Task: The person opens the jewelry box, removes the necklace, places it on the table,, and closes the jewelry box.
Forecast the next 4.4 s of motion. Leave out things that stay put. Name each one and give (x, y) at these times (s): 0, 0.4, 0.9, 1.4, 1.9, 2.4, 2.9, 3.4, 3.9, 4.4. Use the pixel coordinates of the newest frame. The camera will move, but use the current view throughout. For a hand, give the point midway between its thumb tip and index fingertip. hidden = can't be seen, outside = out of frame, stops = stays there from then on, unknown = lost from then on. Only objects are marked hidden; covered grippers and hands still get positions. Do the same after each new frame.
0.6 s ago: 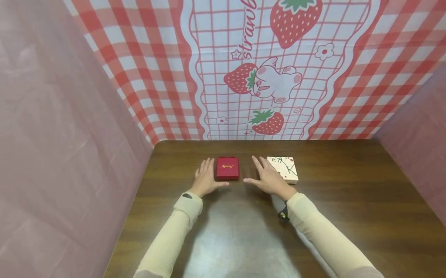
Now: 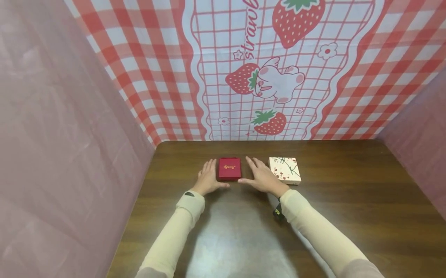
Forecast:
right hand: (247, 168) (243, 170) (240, 169) (237, 169) stops

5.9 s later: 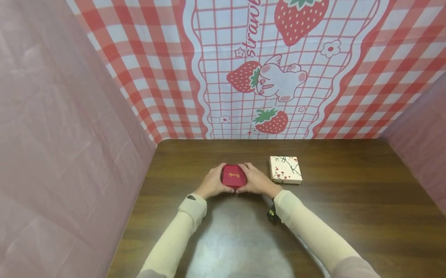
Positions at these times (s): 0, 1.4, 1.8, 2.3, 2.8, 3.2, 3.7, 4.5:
red jewelry box lid with gold lettering: (234, 175) (246, 187) (247, 186) (249, 186) (249, 187) (250, 187) stops
red jewelry box base with black lining: (235, 187) (246, 199) (247, 199) (248, 199) (248, 199) (249, 199) (248, 199) (246, 197)
left hand: (234, 176) (244, 187) stops
right hand: (241, 177) (252, 190) (253, 189) (254, 189) (254, 190) (255, 190) stops

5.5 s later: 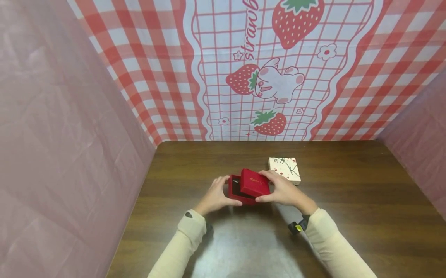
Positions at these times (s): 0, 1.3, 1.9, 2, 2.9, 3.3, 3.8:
red jewelry box lid with gold lettering: (255, 182) (269, 190) (273, 204) (273, 207) (275, 221) stops
right hand: (260, 186) (274, 193) (278, 207) (278, 209) (282, 223) stops

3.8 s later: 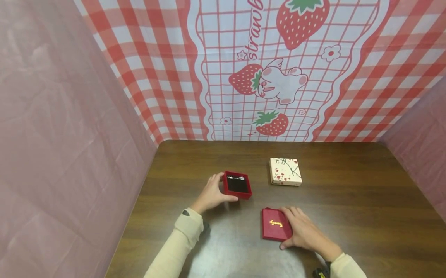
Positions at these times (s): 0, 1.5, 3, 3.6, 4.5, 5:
right hand: (282, 227) (278, 202) (250, 179) (248, 182) stops

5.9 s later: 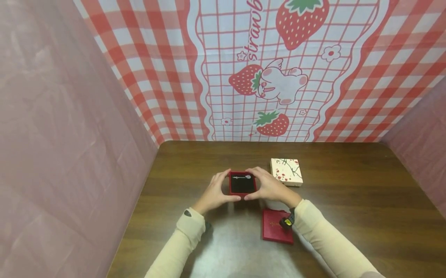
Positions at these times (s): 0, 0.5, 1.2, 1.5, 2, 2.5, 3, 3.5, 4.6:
red jewelry box base with black lining: (242, 184) (241, 184) (238, 185) (236, 186) (234, 189) stops
silver pendant necklace: (242, 177) (242, 177) (238, 178) (236, 179) (234, 181) stops
left hand: (239, 182) (239, 183) (237, 185) (234, 185) (233, 188) stops
right hand: (249, 184) (248, 184) (246, 184) (243, 185) (241, 188) (241, 190) (240, 190) (241, 189) (239, 182)

